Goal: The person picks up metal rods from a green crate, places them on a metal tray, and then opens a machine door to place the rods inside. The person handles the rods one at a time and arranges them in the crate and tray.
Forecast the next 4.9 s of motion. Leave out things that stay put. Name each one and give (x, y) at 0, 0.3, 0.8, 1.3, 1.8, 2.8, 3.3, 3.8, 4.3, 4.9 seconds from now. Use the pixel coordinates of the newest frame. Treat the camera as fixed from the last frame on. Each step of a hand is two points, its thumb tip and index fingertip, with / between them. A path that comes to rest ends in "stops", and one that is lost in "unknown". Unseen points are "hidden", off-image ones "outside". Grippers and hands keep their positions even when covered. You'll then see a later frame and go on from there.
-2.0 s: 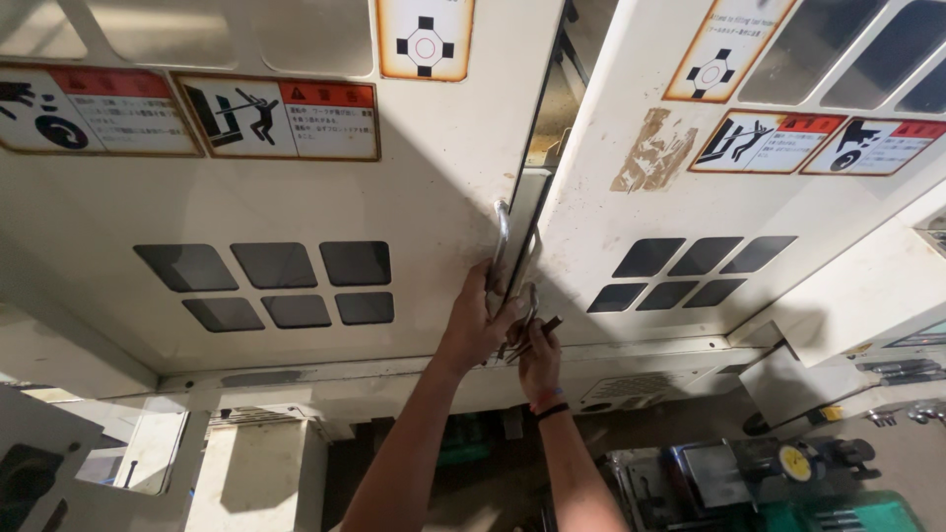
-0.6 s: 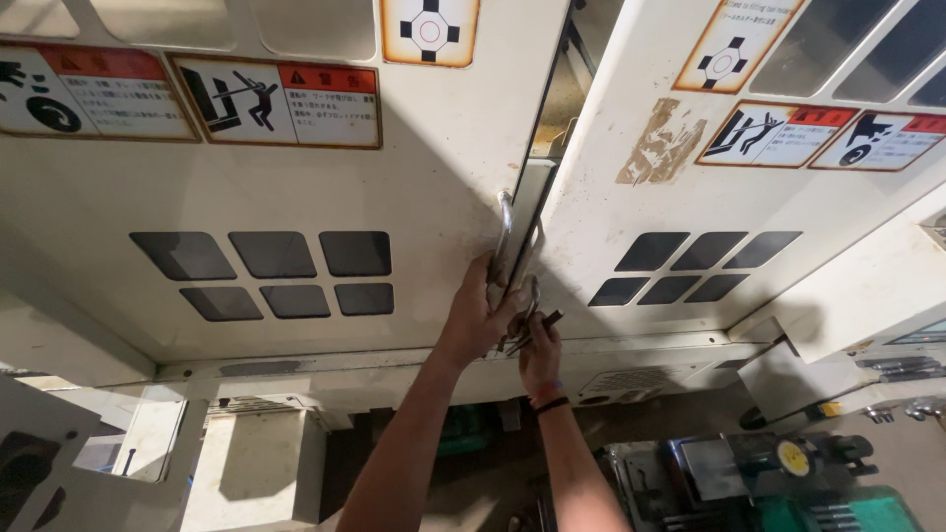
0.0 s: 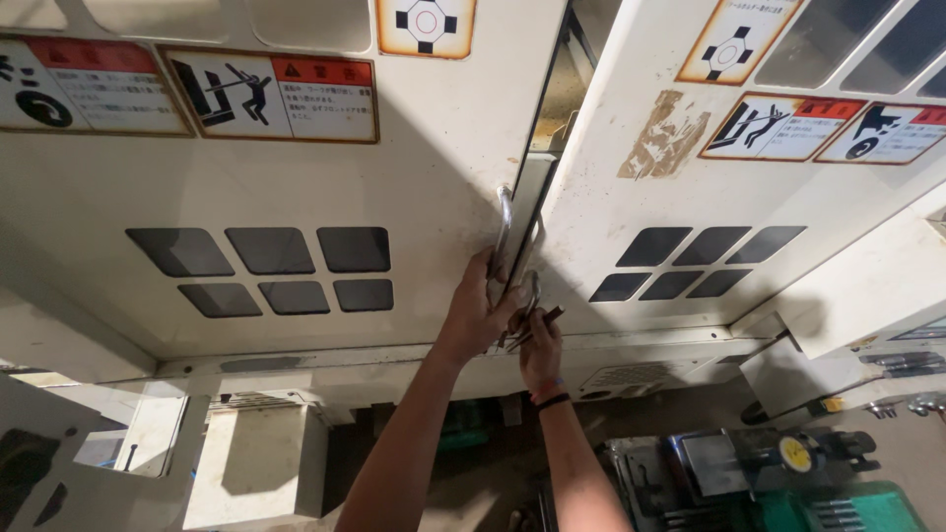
cream sliding machine door with windows: (290, 179) (293, 184) (229, 189) (129, 197) (76, 197) (136, 174) (192, 175) (227, 196) (233, 198) (242, 199)
cream sliding machine door with tape residue: (715, 189) (715, 192) (715, 199) (701, 196) (683, 205) (677, 216) (695, 205) stops
metal rod: (542, 321) (543, 324) (544, 329) (545, 334) (550, 348) (532, 331) (522, 328) stops
left hand: (521, 291)/(500, 252) (520, 291)/(500, 253) (458, 288)/(440, 263) (332, 283)/(304, 267) (281, 275)/(250, 280) (343, 269)/(313, 267) (427, 275)/(407, 265) (441, 282)/(421, 281) stops
right hand: (539, 310)/(529, 324) (540, 312)/(527, 322) (544, 314)/(532, 328) (549, 321)/(534, 328) (546, 344)/(542, 326) (531, 322)/(533, 312) (519, 322)/(523, 312) (509, 325)/(509, 323) (505, 335)/(508, 330) (507, 333)/(506, 337)

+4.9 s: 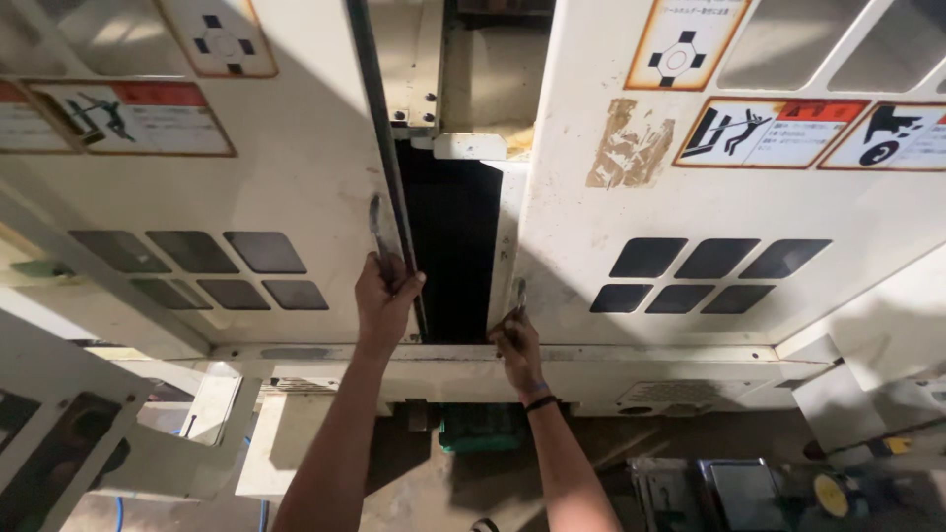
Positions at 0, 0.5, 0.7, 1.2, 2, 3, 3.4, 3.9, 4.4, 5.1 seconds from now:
cream sliding machine door with windows: (219, 189) (218, 192) (218, 190) (215, 192) (206, 188) (206, 193) (204, 194) (200, 197) (198, 201) (207, 186)
right hand: (499, 329)/(497, 333) (497, 331)/(498, 329) (497, 330)/(496, 337) (500, 329)/(500, 336) (500, 327)/(501, 329) (505, 326)/(505, 321) (505, 326)/(507, 322) (507, 325)/(506, 312) (507, 328)/(509, 311) (514, 331)/(514, 320)

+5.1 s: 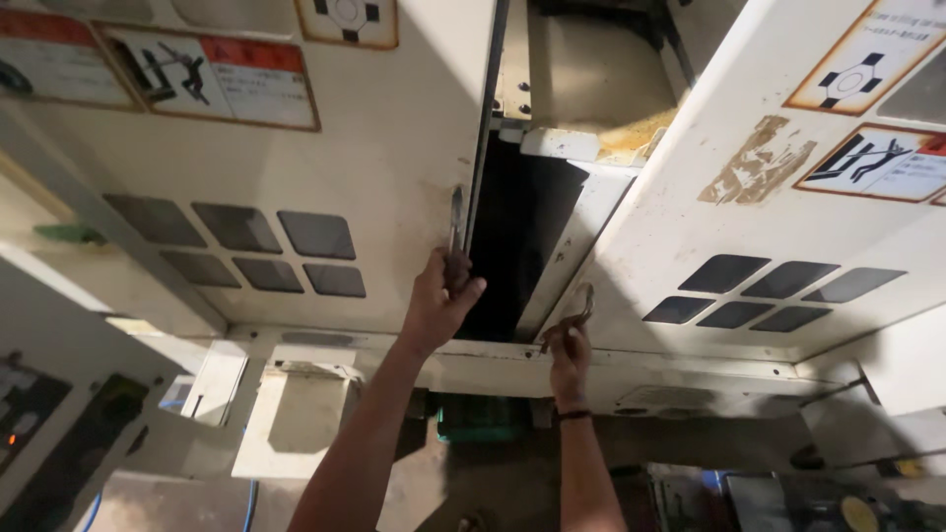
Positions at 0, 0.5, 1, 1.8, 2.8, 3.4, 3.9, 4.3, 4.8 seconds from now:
cream sliding machine door with windows: (273, 166) (264, 170) (268, 168) (273, 167) (270, 171) (252, 166) (207, 162) (171, 157) (173, 145)
cream sliding machine door with tape residue: (791, 222) (777, 199) (781, 215) (776, 229) (764, 223) (768, 226) (755, 224) (717, 213) (627, 249)
left hand: (480, 280)/(464, 266) (477, 281)/(461, 259) (479, 284)/(464, 260) (482, 291)/(469, 264) (479, 291)/(466, 263) (456, 284)/(442, 265) (380, 266)/(361, 259) (339, 253)/(316, 254) (330, 249)/(308, 251)
right hand: (558, 331)/(557, 320) (555, 320)/(560, 309) (559, 324)/(562, 313) (553, 329)/(554, 323) (553, 328)/(550, 325) (554, 333)/(557, 323) (562, 336)/(566, 322) (578, 337)/(577, 321) (513, 361)/(517, 357)

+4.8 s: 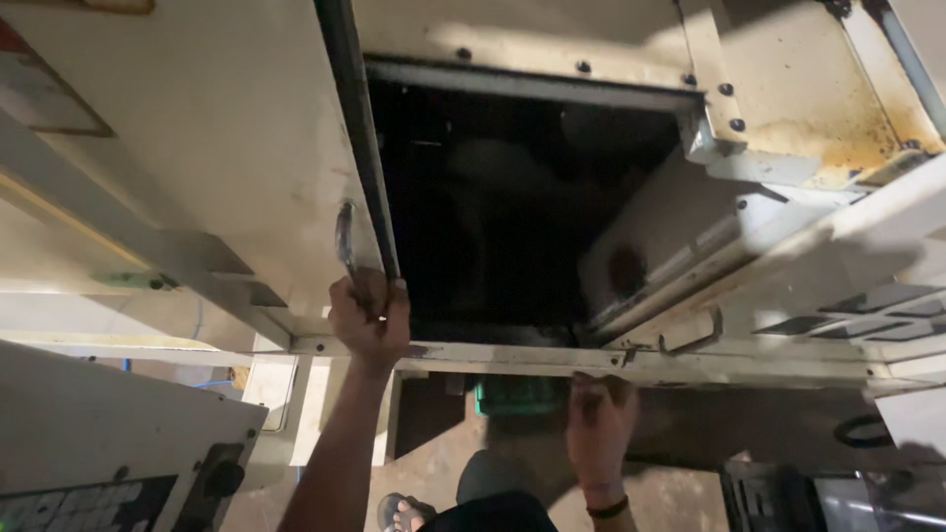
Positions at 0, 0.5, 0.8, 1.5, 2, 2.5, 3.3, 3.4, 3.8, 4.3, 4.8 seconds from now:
cream sliding machine door with windows: (214, 170) (202, 172) (208, 165) (187, 172) (204, 185) (205, 174) (278, 139) (281, 139) (278, 151) (214, 128) (316, 265)
cream sliding machine door with tape residue: (843, 281) (843, 281) (843, 281) (843, 281) (843, 281) (843, 281) (843, 281) (843, 281) (843, 281) (843, 281) outside
metal rod: hidden hidden hidden (432, 132) (408, 133) hidden hidden hidden hidden hidden hidden
metal rod: hidden (422, 137) (422, 137) (465, 148) (435, 152) (455, 144) (473, 167) (473, 167) (479, 166) (577, 330) (702, 360)
left hand: (393, 280)/(370, 285) (435, 294)/(415, 305) (453, 280)/(442, 303) (451, 270)/(445, 272) (447, 283)/(442, 297) (459, 279)/(452, 278) (467, 272)/(453, 283) (465, 274)/(454, 284) (463, 292)/(448, 305) (419, 263)/(391, 262) (458, 324)/(428, 315)
right hand: (581, 387)/(584, 380) (476, 225)/(470, 220) (451, 141)/(440, 136) (482, 117)/(462, 123) (446, 124)/(432, 121) (452, 129)/(444, 135) (451, 162)/(451, 161) (450, 160)/(450, 161) (455, 153)/(459, 153) (554, 301)/(574, 286) (675, 343)/(707, 338)

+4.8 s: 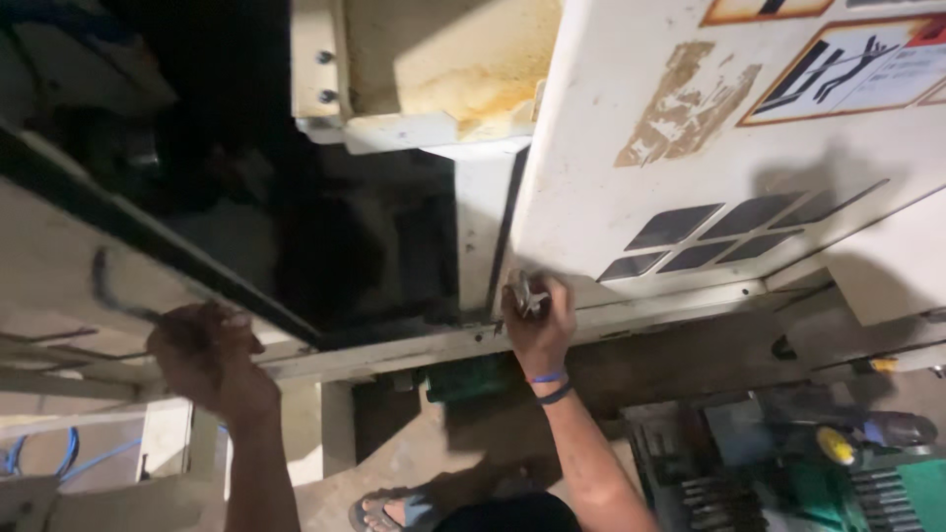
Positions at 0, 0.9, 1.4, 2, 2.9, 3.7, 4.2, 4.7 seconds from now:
cream sliding machine door with windows: (81, 288) (389, 345) stops
cream sliding machine door with tape residue: (709, 163) (760, 254) (875, 216) (875, 216) (897, 211) (878, 196) stops
metal rod: (532, 300) (681, 335) hidden hidden (575, 257) (575, 154) (595, 140) (612, 128)
metal rod: hidden hidden (617, 141) (617, 141) (617, 141) hidden hidden (564, 140)
metal rod: hidden hidden outside (776, 486) (735, 283) (719, 246) (773, 290) (769, 273)
left hand: (241, 318)/(199, 316) (629, 431)/(625, 418) outside outside (604, 273)/(602, 277) (609, 164)/(608, 165) (607, 143)/(606, 156) (596, 120)/(574, 118)
right hand: (509, 289)/(534, 278) (679, 330)/(685, 326) (750, 518)/(766, 510) (753, 469)/(767, 466) (723, 277)/(739, 256) (689, 232)/(720, 208) (742, 274)/(750, 272) (744, 273)/(750, 268)

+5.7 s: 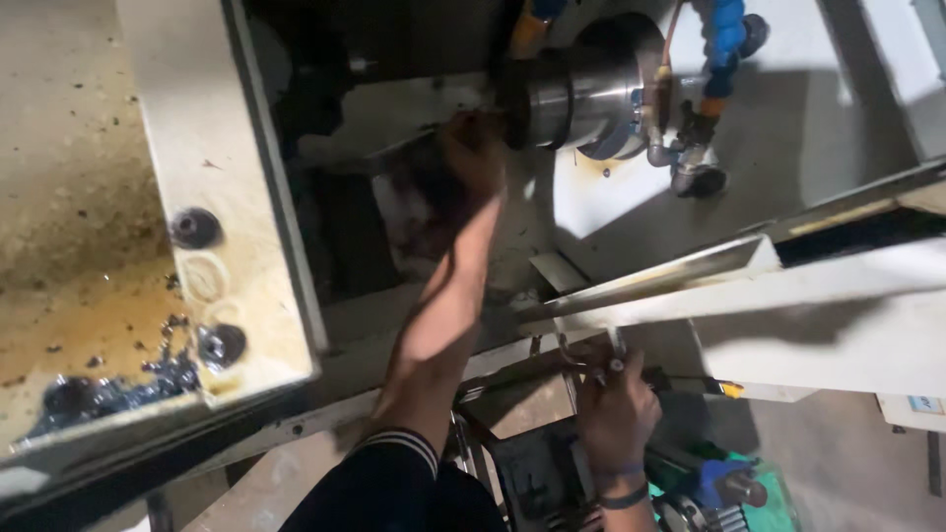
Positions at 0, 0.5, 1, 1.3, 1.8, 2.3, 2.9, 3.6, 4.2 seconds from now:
cream sliding machine door with tape residue: (754, 296) (778, 272) (750, 286) (757, 279) (781, 293) (788, 320) (698, 293) (529, 354) (446, 358)
metal rod: (488, 112) (480, 102) (488, 93) (489, 97) (489, 105) (489, 114) hidden hidden hidden
metal rod: (430, 115) (431, 119) hidden hidden hidden hidden (267, 496) hidden hidden
metal rod: (615, 355) (597, 356) (613, 341) (609, 346) (605, 361) (622, 366) (574, 353) (429, 406) (403, 383)
left hand: (483, 114)/(469, 114) (472, 104)/(460, 106) (493, 124)/(478, 100) (489, 131)/(476, 104) (462, 120)/(455, 113) (407, 74)/(409, 72) (268, 514)/(255, 506) outside outside
right hand: (588, 362)/(620, 349) (581, 364)/(618, 335) (591, 364)/(647, 328) (586, 367)/(642, 332) (580, 371)/(628, 347) (598, 377)/(634, 356) (544, 349)/(560, 344) (397, 406)/(410, 398) (362, 389)/(381, 371)

